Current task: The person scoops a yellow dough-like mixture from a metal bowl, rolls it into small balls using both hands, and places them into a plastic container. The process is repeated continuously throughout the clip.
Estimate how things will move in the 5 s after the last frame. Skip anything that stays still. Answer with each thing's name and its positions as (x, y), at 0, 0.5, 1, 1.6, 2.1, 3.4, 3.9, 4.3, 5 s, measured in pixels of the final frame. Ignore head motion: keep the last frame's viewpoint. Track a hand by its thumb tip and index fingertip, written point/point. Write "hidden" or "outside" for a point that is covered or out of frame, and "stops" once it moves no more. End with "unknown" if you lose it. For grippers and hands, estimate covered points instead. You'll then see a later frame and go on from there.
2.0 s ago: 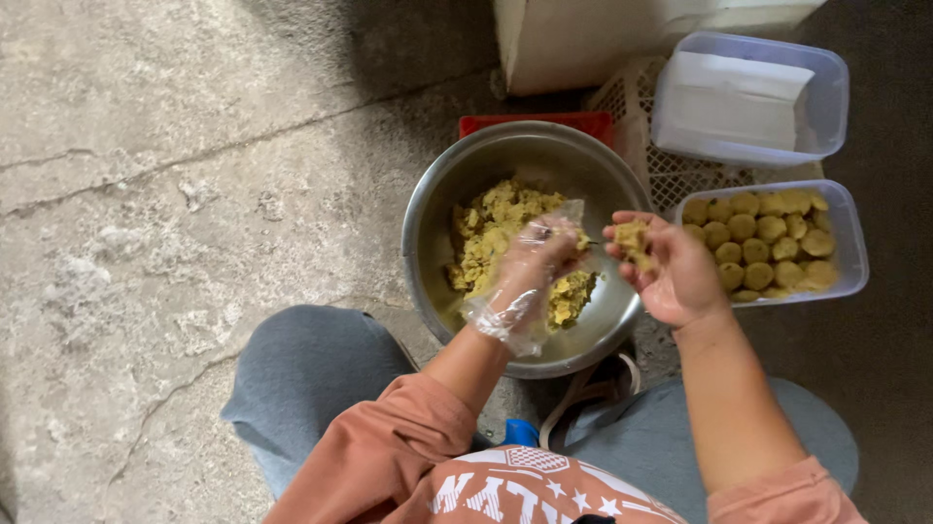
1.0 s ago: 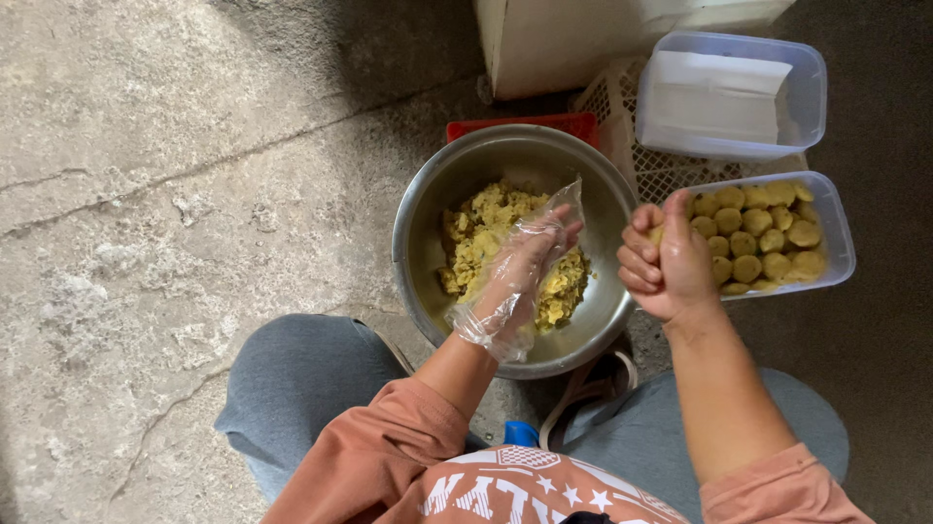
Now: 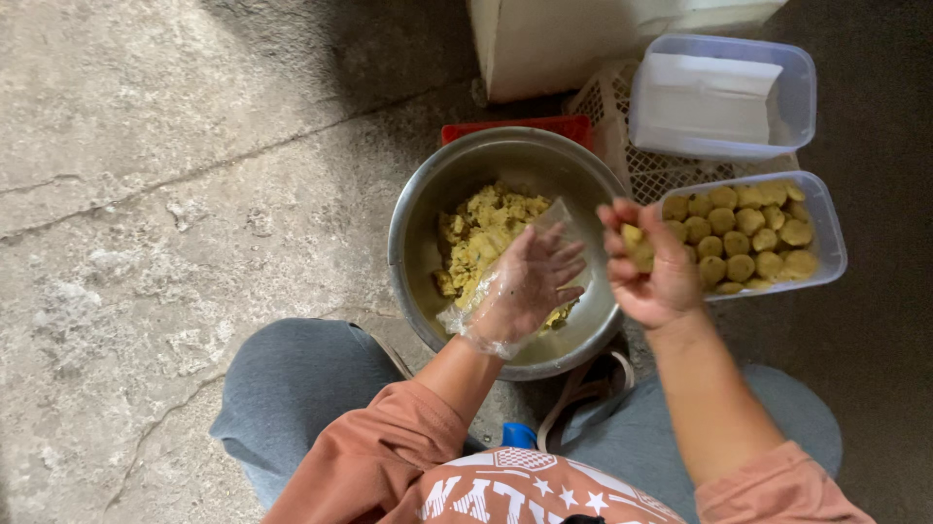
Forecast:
yellow dough ball: (636, 243) hidden hidden hidden (530, 287) (791, 208) (807, 202) stops
left hand: (531, 223)/(568, 225) (546, 232)/(590, 231) (539, 228)/(583, 228) (534, 248)/(579, 225) (496, 213)/(556, 185) (467, 223)/(507, 204) (477, 214)/(505, 194) (493, 206)/(508, 194) (574, 249)/(579, 244)
right hand: (689, 196)/(640, 241) (539, 256)/(529, 233) (523, 270)/(532, 201) (509, 313)/(496, 258) (549, 281)/(548, 242) (791, 206)/(809, 202) (644, 223)/(643, 219) (539, 277)/(532, 272) (580, 275)/(585, 236)

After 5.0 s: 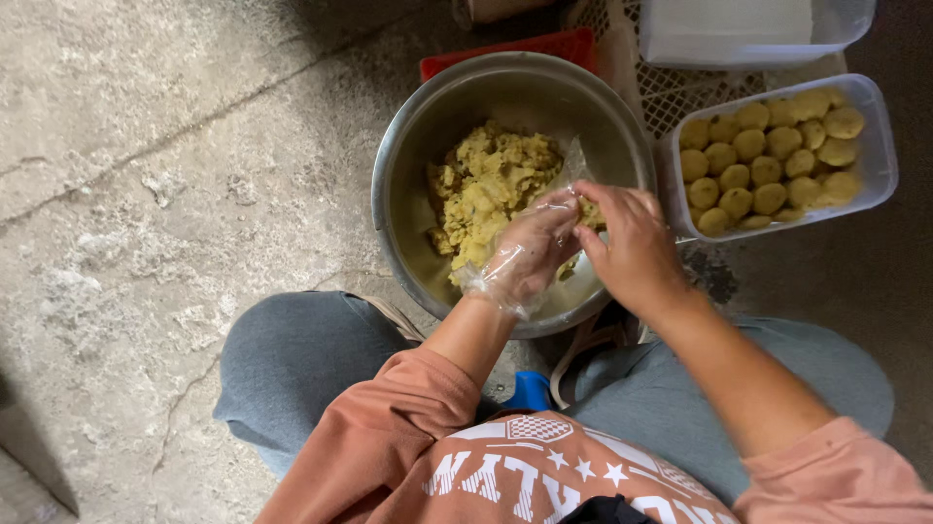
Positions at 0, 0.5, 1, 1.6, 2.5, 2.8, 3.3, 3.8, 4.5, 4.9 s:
yellow dough ball: (589, 213) (596, 222) (619, 204) (657, 206) (581, 204) (590, 230) (623, 211) (625, 231) (623, 200) hidden
left hand: (571, 202)/(578, 196) (584, 212)/(589, 204) (573, 205)/(576, 206) (567, 214)/(569, 174) (573, 211)/(571, 196) (572, 217)/(567, 211) (557, 218)/(566, 197) (516, 187)/(530, 168) (522, 185)/(557, 172) (517, 174)/(577, 181)
right hand: (578, 232)/(581, 188) (598, 228)/(593, 197) (627, 197)/(612, 185) (638, 193)/(629, 187) (586, 215)/(574, 189) (572, 237)/(577, 206) (614, 212)/(600, 201) (662, 155)/(620, 208) (661, 150)/(631, 185) (586, 177)/(555, 203)

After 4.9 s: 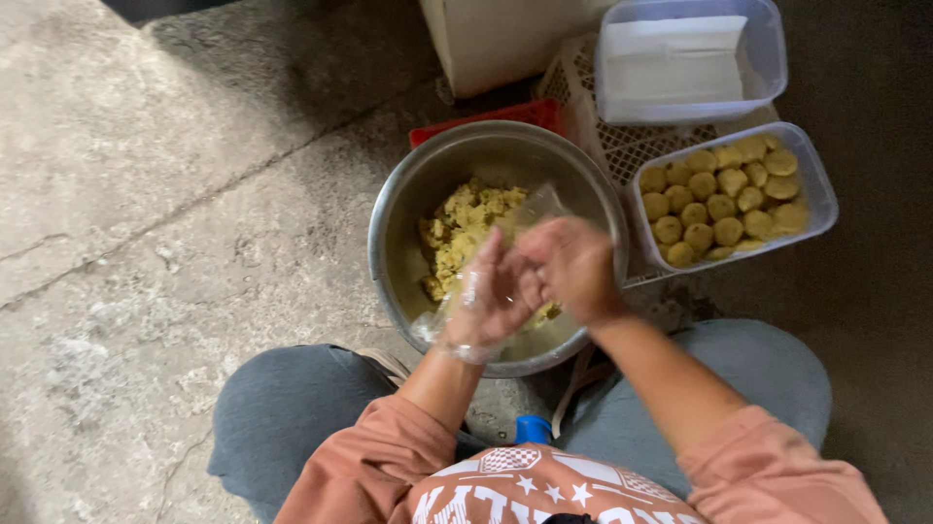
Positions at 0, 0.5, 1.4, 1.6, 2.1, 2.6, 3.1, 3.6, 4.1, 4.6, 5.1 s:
yellow dough ball: hidden hidden hidden hidden (515, 285) (499, 289) (803, 183) (806, 195) (810, 207) stops
yellow dough ball: hidden hidden hidden hidden hidden hidden hidden hidden hidden (569, 237) (549, 246)
left hand: (494, 224)/(550, 228) (473, 241)/(522, 211) (519, 255)/(547, 227) (507, 252)/(538, 216) (477, 216)/(533, 192) (469, 224)/(507, 204) (468, 224)/(511, 214) (450, 220)/(489, 205) (448, 214)/(487, 199) (513, 237)/(510, 222) (542, 246)/(549, 234)
right hand: (552, 225)/(531, 248) (468, 288)/(451, 240) (499, 260)/(478, 220) (487, 311)/(471, 251) (532, 255)/(527, 222) (504, 309)/(488, 278) (802, 180)/(811, 169) (795, 192)/(823, 186) (537, 302)/(545, 228) (573, 249)/(572, 230) (544, 276)/(548, 230)

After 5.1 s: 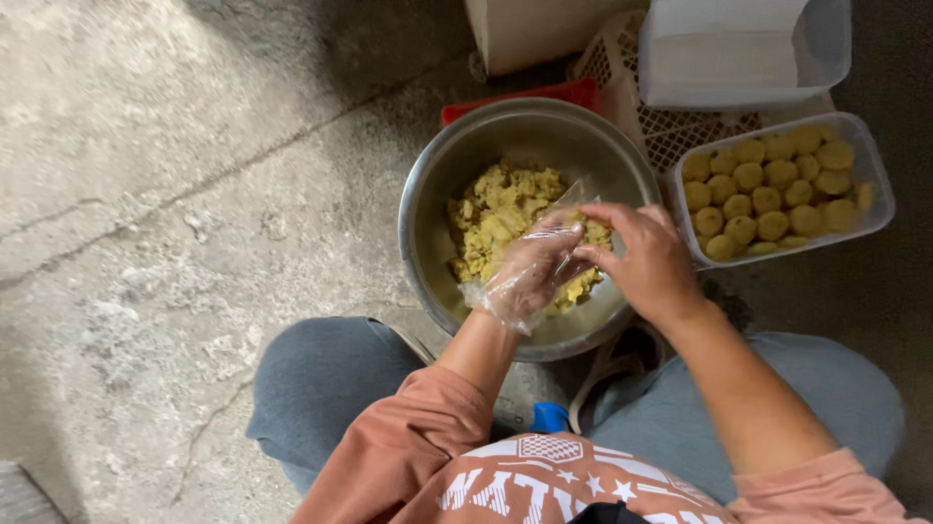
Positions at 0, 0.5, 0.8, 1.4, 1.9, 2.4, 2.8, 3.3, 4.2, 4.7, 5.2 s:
yellow dough ball: (586, 226) (604, 225) (639, 213) (659, 218) (647, 216) (655, 212) (661, 209) hidden hidden hidden (540, 270)
left hand: (579, 226)/(585, 213) (572, 221)/(572, 212) (556, 220)/(552, 206) (553, 223)/(559, 193) (557, 226)/(567, 199) (552, 210)/(566, 190) (531, 201)/(563, 195) (521, 213)/(585, 197) (538, 212)/(575, 185) (555, 243)/(585, 200) (503, 194)/(565, 164)
right hand: (580, 256)/(587, 208) (580, 244)/(582, 211) (614, 211)/(596, 194) (626, 195)/(614, 191) (672, 147)/(612, 191) (669, 163)/(653, 218) (657, 176)/(634, 182) (511, 280)/(509, 257) (533, 243)/(528, 182) (516, 305)/(500, 226) (561, 242)/(553, 202)

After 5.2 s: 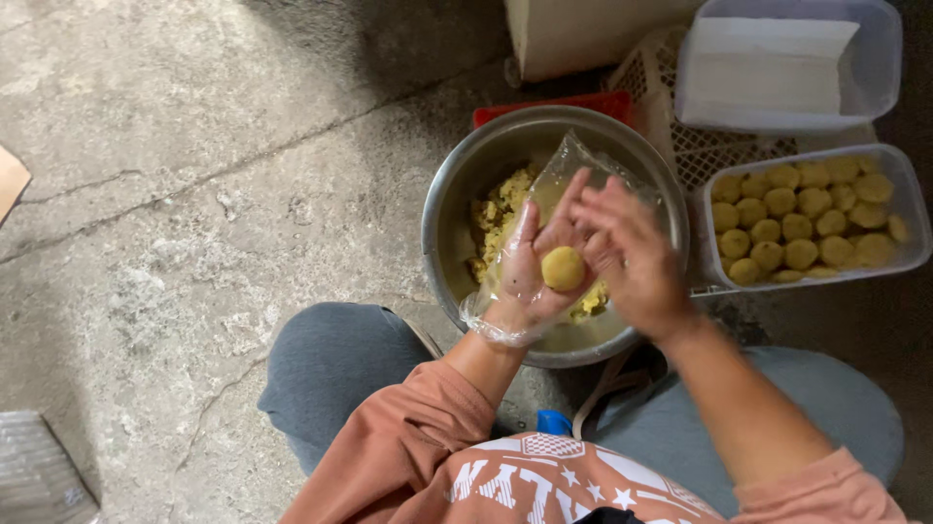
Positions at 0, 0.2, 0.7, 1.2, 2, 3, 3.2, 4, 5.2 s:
yellow dough ball: (561, 268) (552, 266) (629, 226) (902, 196) (898, 204) stops
yellow dough ball: hidden hidden hidden hidden (584, 242) (592, 239) (595, 238) (634, 224) hidden
left hand: (527, 197)/(590, 172) (507, 190)/(565, 157) (523, 196)/(565, 182) (512, 201)/(549, 189) (516, 182)/(546, 165) (582, 226)/(588, 218) (581, 228)/(584, 222) (560, 221)/(567, 207) (564, 223)/(578, 215)
right hand: (581, 247)/(576, 207) (552, 276)/(560, 242) (612, 243)/(607, 216) (900, 202)/(919, 191) (584, 245)/(580, 234) (588, 250)/(589, 214) (588, 242)/(585, 213) (625, 200)/(611, 199) (633, 202)/(623, 195)

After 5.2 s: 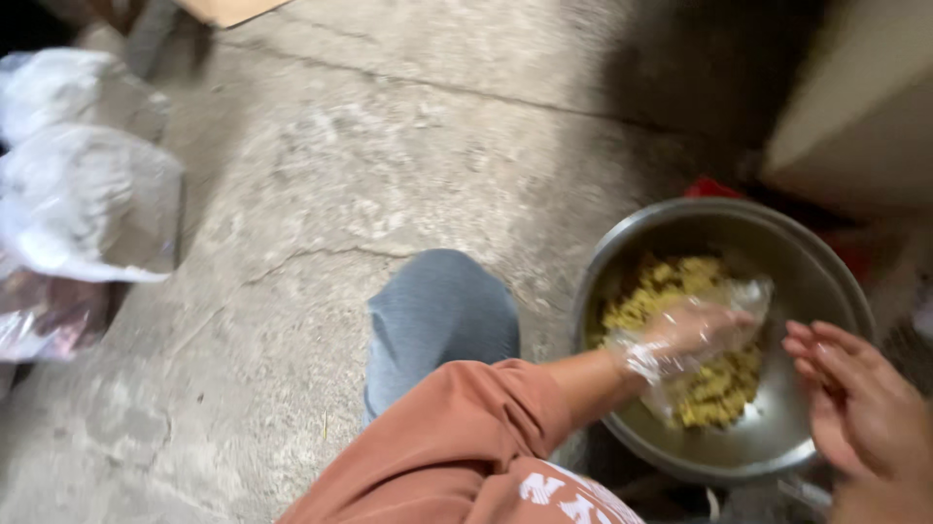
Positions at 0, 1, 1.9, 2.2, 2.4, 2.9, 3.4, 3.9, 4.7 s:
left hand: (740, 318)/(752, 318) (713, 315)/(743, 319) (713, 309)/(732, 322) (732, 308)/(762, 345) (721, 306)/(739, 333) (712, 325)/(757, 349) (697, 301)/(740, 315) (670, 284)/(723, 275) (691, 323)/(738, 319)
right hand: (830, 345)/(817, 331) (904, 340)/(843, 385) (804, 334)/(786, 325) (851, 344)/(797, 376) (814, 355)/(781, 361) (626, 328)/(658, 320) (650, 324)/(707, 281) (607, 351)/(629, 291) (691, 376)/(731, 298)

